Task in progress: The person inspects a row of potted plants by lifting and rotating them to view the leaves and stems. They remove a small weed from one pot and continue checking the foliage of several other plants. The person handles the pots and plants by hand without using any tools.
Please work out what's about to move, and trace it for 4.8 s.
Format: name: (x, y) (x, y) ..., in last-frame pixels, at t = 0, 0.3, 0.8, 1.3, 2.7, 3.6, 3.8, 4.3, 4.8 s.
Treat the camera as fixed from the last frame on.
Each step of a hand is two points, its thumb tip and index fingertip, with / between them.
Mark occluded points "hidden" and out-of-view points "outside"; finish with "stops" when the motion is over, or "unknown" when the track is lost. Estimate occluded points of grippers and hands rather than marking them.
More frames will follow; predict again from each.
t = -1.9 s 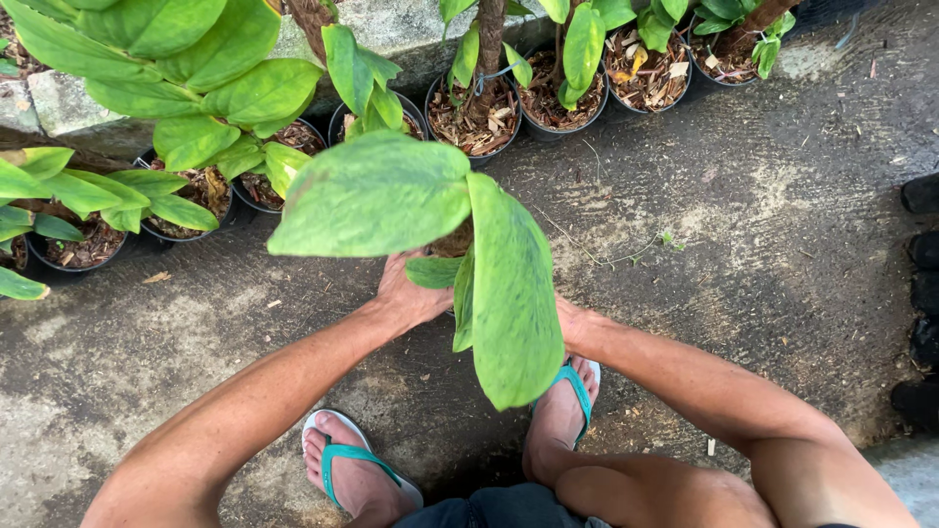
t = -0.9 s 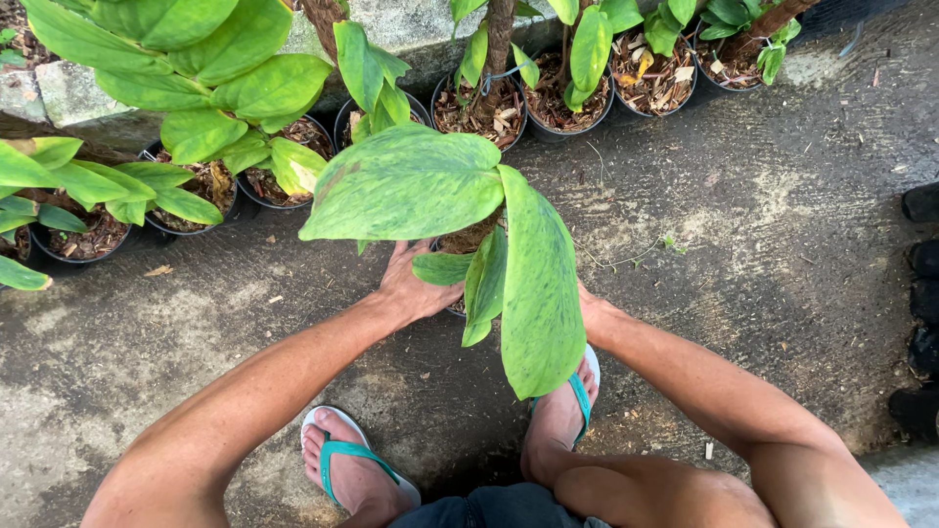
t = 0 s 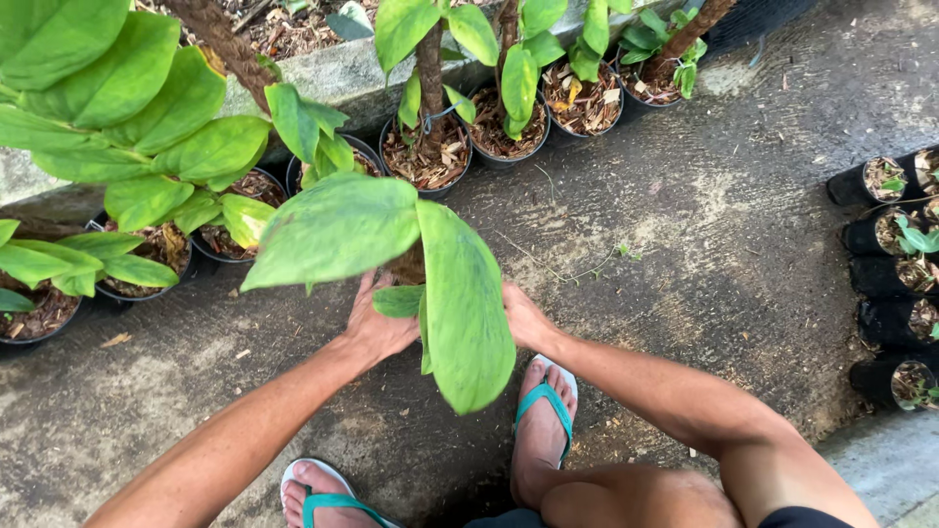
potted plant with moss pole: (437, 282) (482, 256) (640, 203) (747, 135) (748, 69) (739, 68) stops
left hand: (432, 322)/(415, 298) (471, 288)/(441, 275) (500, 287)/(488, 238) (494, 295)/(485, 255) (493, 298)/(483, 274) (478, 330)/(481, 293) (476, 327)/(481, 290) (467, 322)/(472, 287) (412, 326)/(410, 289)
right hand: (473, 311)/(464, 294) (508, 274)/(492, 260) (655, 238)/(641, 221) (740, 179)/(735, 166) (746, 104)/(750, 105) (657, 140)/(656, 136) (638, 142)/(630, 145) (524, 215)/(532, 194) (506, 261)/(505, 256)

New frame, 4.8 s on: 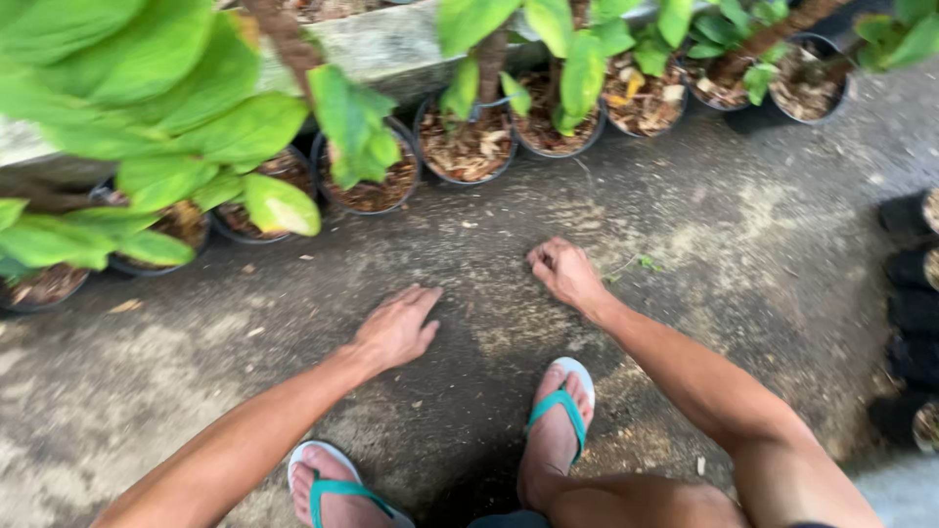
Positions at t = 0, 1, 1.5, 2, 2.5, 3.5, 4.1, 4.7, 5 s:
small green weed sprig: (646, 264) (511, 273) (431, 279) (428, 292) (430, 297) (427, 265) (428, 265) (438, 275) (446, 282)
thin dry twig: (540, 260) hidden hidden (406, 284) (405, 280) (414, 265) (432, 251) hidden hidden
left hand: (436, 326)/(436, 287) (374, 323)/(382, 327) (379, 293)/(387, 287) (390, 290)/(396, 285) (386, 289)/(388, 286) (399, 293)/(404, 272) (409, 291)/(411, 286) (434, 296)/(437, 291) (444, 302)/(447, 296)
right hand: (537, 266)/(536, 259) (420, 306)/(417, 280) (375, 323)/(373, 278) (396, 304)/(399, 292) (403, 299)/(404, 293) (419, 271)/(413, 258) (434, 254)/(431, 244) (536, 230)/(536, 218) (578, 184)/(576, 174)

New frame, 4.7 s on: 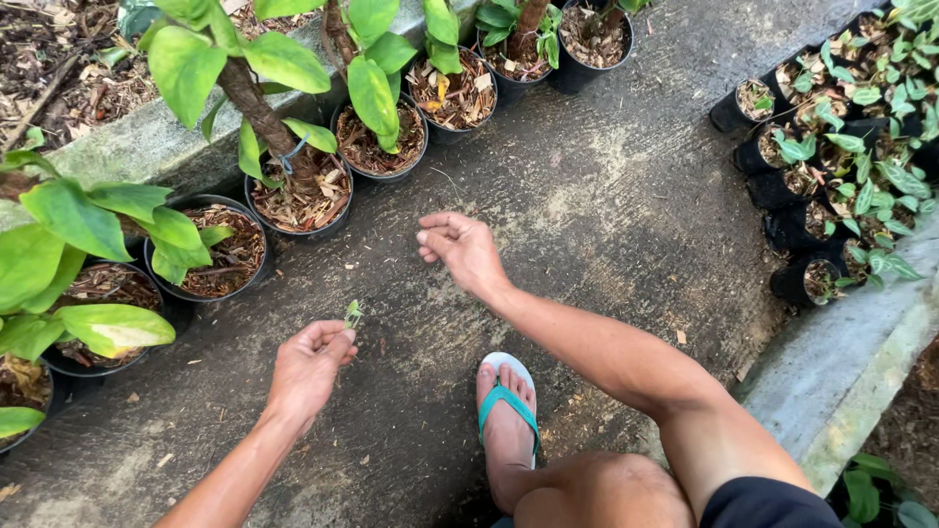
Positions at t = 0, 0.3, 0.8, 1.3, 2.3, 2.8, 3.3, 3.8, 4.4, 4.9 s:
small green weed sprig: (354, 312) (365, 316) (358, 315) (338, 330) (330, 325) (324, 335) (330, 323) (325, 319) (330, 329) (328, 329)
left hand: (350, 335)/(353, 329) (362, 337)/(364, 330) (357, 335)/(360, 331) (340, 333)/(348, 333) (335, 326)/(340, 322) (318, 319)/(323, 311) (327, 322)/(329, 319) (326, 322)/(327, 322) stops
right hand: (422, 236)/(418, 225) (441, 180)/(438, 172) (414, 132)/(416, 130) (348, 338)/(318, 320) (339, 325)/(331, 314) (327, 334)/(315, 316) (335, 328)/(327, 314) (335, 321)/(320, 310) (333, 327)/(323, 317) (334, 334)/(323, 324)

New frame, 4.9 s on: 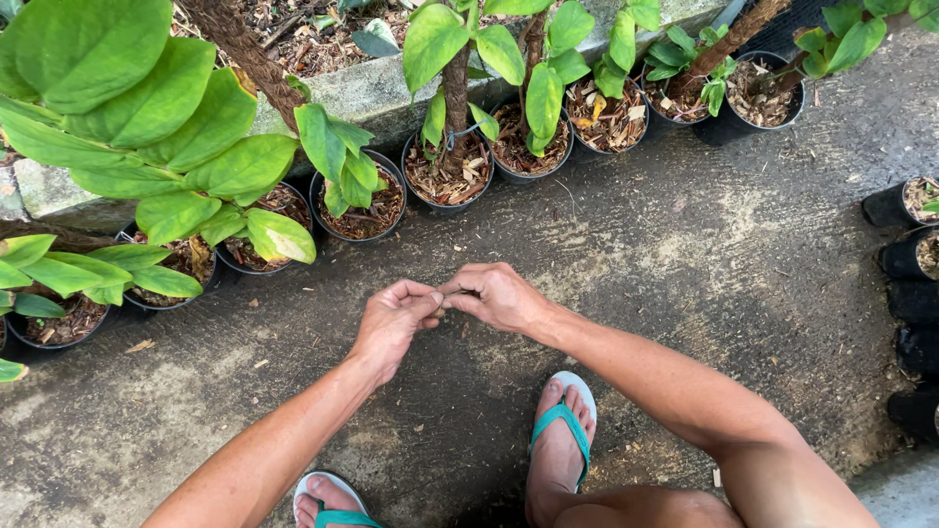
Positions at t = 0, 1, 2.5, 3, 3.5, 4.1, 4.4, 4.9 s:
right hand: (447, 305)/(440, 293) (451, 304)/(436, 288) (452, 301)/(448, 292) (448, 308)/(431, 284) (451, 301)/(448, 292) (451, 298)/(452, 292) (448, 301)/(438, 270) (449, 298)/(446, 289)

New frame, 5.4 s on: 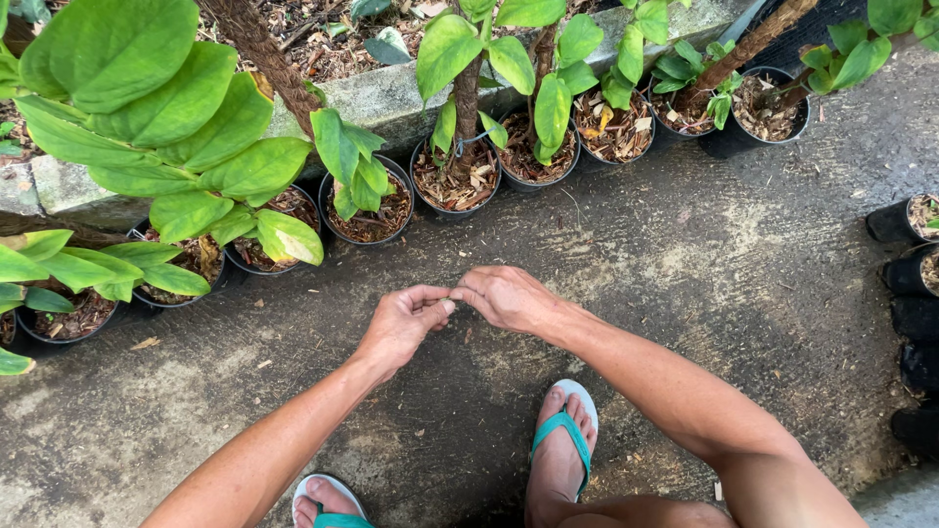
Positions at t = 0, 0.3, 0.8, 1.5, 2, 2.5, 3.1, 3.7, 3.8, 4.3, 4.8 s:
left hand: (451, 305)/(455, 297) (442, 298)/(449, 301) (445, 298)/(451, 297) (442, 295)/(449, 308) (447, 299)/(453, 288) (446, 299)/(455, 308) (436, 300)/(441, 296) (440, 301)/(450, 306) (435, 296)/(445, 307) (367, 268)/(373, 303) (304, 291)/(308, 295)
right hand: (456, 300)/(465, 295) (453, 314)/(441, 281) (456, 299)/(459, 293) (451, 311)/(441, 280) (461, 295)/(462, 288) (452, 300)/(457, 284) (453, 303)/(460, 299) (454, 311)/(447, 272) (446, 314)/(434, 271) (426, 315)/(419, 296) (422, 323)/(420, 313)

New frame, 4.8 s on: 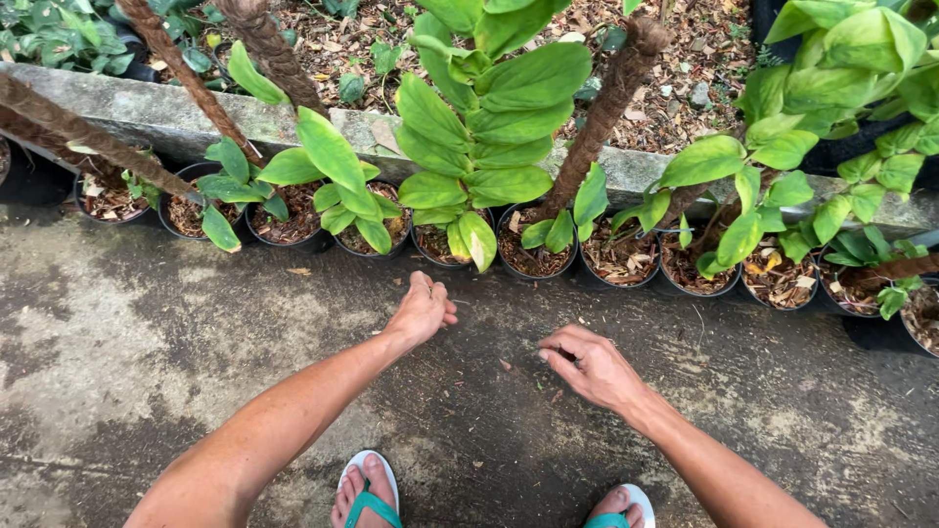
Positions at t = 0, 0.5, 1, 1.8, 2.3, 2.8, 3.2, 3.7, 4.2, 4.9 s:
left hand: (440, 282)/(437, 287) (434, 288)/(441, 294) (526, 328)/(528, 360) (546, 342)/(538, 364) (549, 347)/(549, 354) (561, 340)/(557, 356) (604, 305)/(611, 330) (670, 220)/(661, 260) (532, 253)/(543, 268) (440, 310)/(427, 313)
right hand: (544, 357)/(540, 347) (536, 367)/(532, 360) (523, 379)/(517, 356) (540, 369)/(545, 368) (558, 355)/(560, 354) (572, 350)/(568, 336) (617, 310)/(620, 312) (677, 206)/(694, 226) (529, 259)/(527, 238) (490, 303)/(491, 304)

